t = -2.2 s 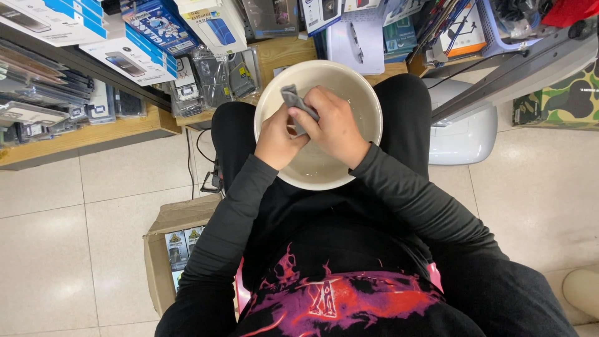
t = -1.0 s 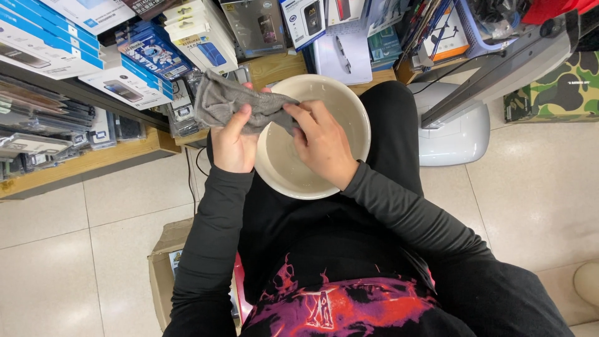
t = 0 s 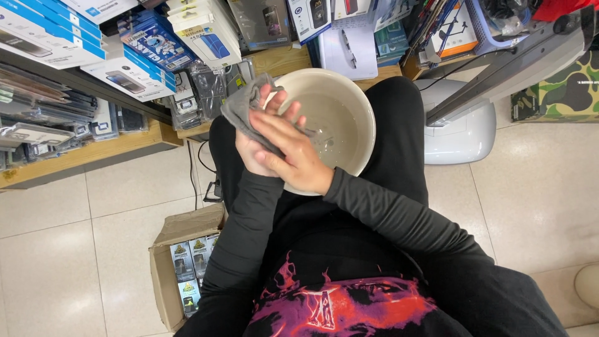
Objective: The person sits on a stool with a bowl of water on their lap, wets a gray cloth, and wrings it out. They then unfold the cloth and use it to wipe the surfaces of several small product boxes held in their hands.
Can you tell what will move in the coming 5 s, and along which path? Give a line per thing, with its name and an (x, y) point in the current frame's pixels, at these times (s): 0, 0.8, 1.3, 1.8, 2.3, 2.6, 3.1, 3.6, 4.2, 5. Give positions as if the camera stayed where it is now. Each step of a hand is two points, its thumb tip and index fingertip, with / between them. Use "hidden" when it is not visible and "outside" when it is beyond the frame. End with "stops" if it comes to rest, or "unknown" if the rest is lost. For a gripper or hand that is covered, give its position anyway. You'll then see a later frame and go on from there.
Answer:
cream plastic bowl: (314, 132) (314, 132) (314, 132) (314, 132) (314, 132) (314, 132) (311, 134) (308, 134) (207, 79) (151, 183)
gray cloth: (253, 110) (294, 127) (287, 163) (304, 136) (263, 138) (262, 154) (354, 143) (395, 139) (371, 140) (351, 142)
left hand: (248, 112)/(265, 90) (268, 131)/(270, 131) (298, 166)/(299, 159) (319, 189)/(308, 139) (238, 149)/(242, 120) (234, 142)/(238, 115) (276, 117)/(261, 88) (266, 114)/(268, 109) (158, 109)/(156, 91) (159, 223)/(154, 224)
right hand: (258, 154)/(250, 120) (278, 166)/(285, 151) (293, 168)/(292, 168) (302, 169)/(285, 139) (267, 179)/(255, 153) (265, 176)/(266, 161) (367, 132)/(359, 124) (401, 128)/(396, 124) (377, 124)/(374, 123) (355, 124)/(352, 130)

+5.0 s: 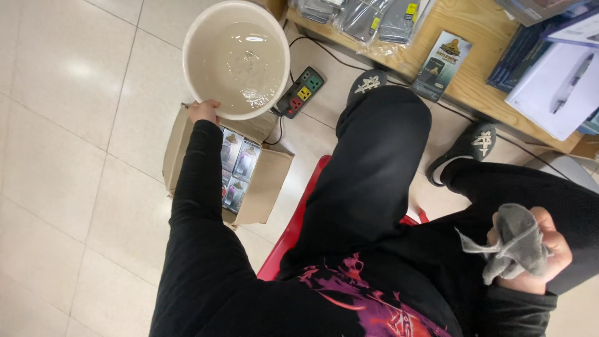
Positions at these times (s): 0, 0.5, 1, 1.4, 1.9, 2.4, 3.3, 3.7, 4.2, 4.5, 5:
cream plastic bowl: (236, 61) (229, 58) (235, 39) (240, 43) stops
gray cloth: (513, 243) (447, 215) (430, 208) (446, 200) outside outside (553, 124) outside (565, 90) (558, 85) outside
left hand: (216, 105)/(211, 101) (234, 99)/(227, 101) (237, 72)/(240, 80) (266, 87)/(252, 85) (425, 112)/(429, 61) outside/(590, 47) (476, 122)/(484, 100) (522, 17)/(570, 43) (550, 13)/(553, 10) (509, 23)/(505, 17) (536, 24)/(539, 43)
right hand: (543, 237)/(528, 234) (469, 202)/(460, 201) (446, 198)/(437, 192) (481, 196)/(456, 175) outside outside outside outside outside outside outside

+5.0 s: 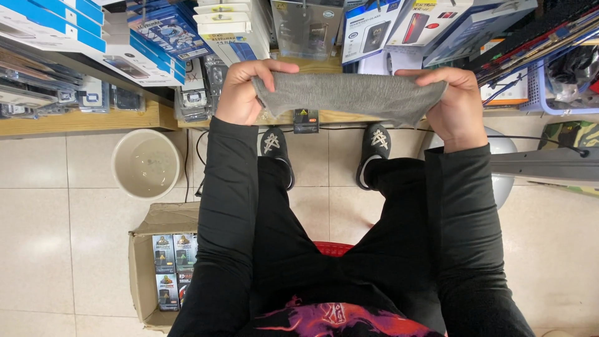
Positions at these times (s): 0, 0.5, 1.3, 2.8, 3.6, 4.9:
gray cloth: (346, 95) (348, 107) (337, 100) (321, 110) (336, 81) (343, 82)
left hand: (273, 78)/(272, 90) (287, 102)/(304, 83) (309, 97)/(300, 88) (281, 81)/(267, 58) (258, 68)/(249, 53) (260, 68)/(255, 72)
right hand: (420, 86)/(419, 83) (389, 96)/(385, 85) (356, 109)/(363, 108) (355, 131)/(378, 127) (405, 80)/(409, 78) (434, 69)/(432, 69)

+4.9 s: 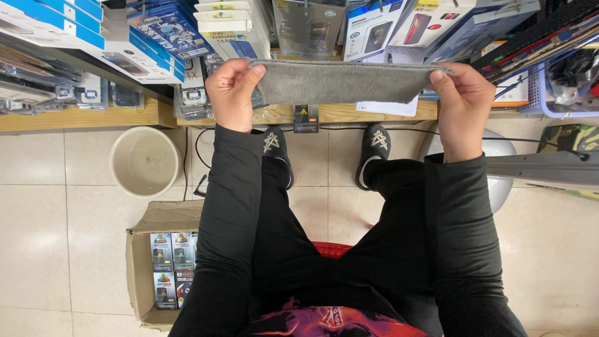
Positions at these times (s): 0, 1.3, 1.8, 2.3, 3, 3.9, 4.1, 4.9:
gray cloth: (344, 82) (349, 86) (352, 92) (326, 108) (339, 119) (294, 88) (315, 106) (408, 78)
left hand: (261, 67)/(255, 71) (346, 97)/(339, 90) (336, 102)/(335, 92) (309, 104)/(313, 98) (301, 115)/(308, 105) (287, 77)/(287, 92) (313, 79)/(314, 91) (299, 85)/(299, 79)
right hand: (436, 70)/(434, 70) (356, 98)/(348, 93) (353, 119)/(349, 95) (339, 122)/(347, 107) (365, 114)/(373, 85) (355, 110)/(356, 87) (306, 153)/(320, 89) (436, 90)/(422, 63)

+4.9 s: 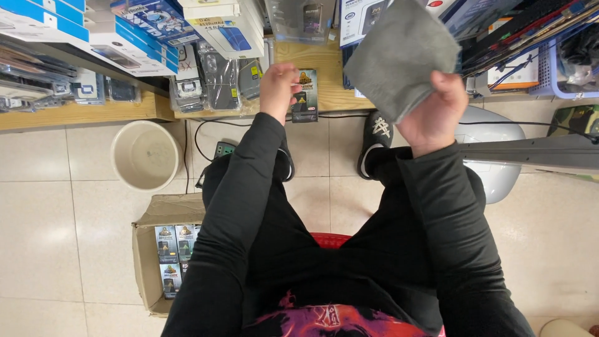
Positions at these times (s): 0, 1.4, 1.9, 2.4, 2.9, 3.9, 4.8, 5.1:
gray cloth: (402, 58) (417, 44) (329, 62) (318, 92) (306, 124) (339, 76) (317, 109) (373, 60)
anti-static tempered glass box: (304, 95) (382, 105) (316, 104) (308, 116) (305, 73) (338, 122) (318, 106) (338, 137)
left hand: (292, 71)/(292, 65) (358, 132)/(356, 90) (320, 107)/(331, 86) (304, 95)/(313, 72) (308, 95)/(326, 76) (322, 106)/(343, 100) (312, 86)/(332, 76) (346, 125)/(351, 91)
right hand: (432, 70)/(418, 42) (417, 45)/(412, 49) (331, 116)/(332, 48) (301, 148)/(304, 78) (300, 166)/(288, 120) (315, 124)/(327, 55) (312, 149)/(305, 96) (387, 71)/(382, 37)

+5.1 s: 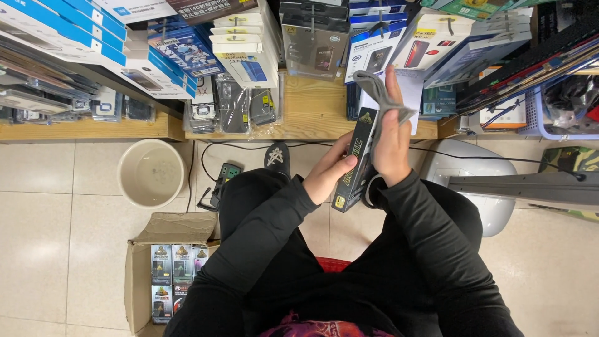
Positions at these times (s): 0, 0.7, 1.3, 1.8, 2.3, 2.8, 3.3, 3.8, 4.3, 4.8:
gray cloth: (382, 96) (330, 131) (351, 120) (297, 177) (366, 113) (301, 171) (306, 170) (351, 146) (350, 115) (389, 106)
anti-static tempered glass box: (355, 159) (322, 141) (330, 151) (284, 105) (339, 155) (292, 102) (278, 108) (271, 102) (336, 154) (329, 138)
left hand: (355, 151)/(360, 122) (313, 116)/(318, 116) (329, 125)/(323, 127) (282, 81)/(292, 89) (342, 129)/(337, 132) (283, 87)/(293, 101) (260, 92)/(286, 97) (253, 91)/(270, 85) (332, 130)/(344, 114) (306, 129)/(310, 110)
right hand: (395, 106)/(390, 78) (335, 167)/(321, 125) (352, 149)/(342, 114) (300, 211)/(286, 176) (368, 136)/(359, 101) (302, 206)/(291, 171) (312, 205)/(291, 175) (375, 126)/(346, 124) (331, 155)/(337, 106) (416, 92)/(398, 86)

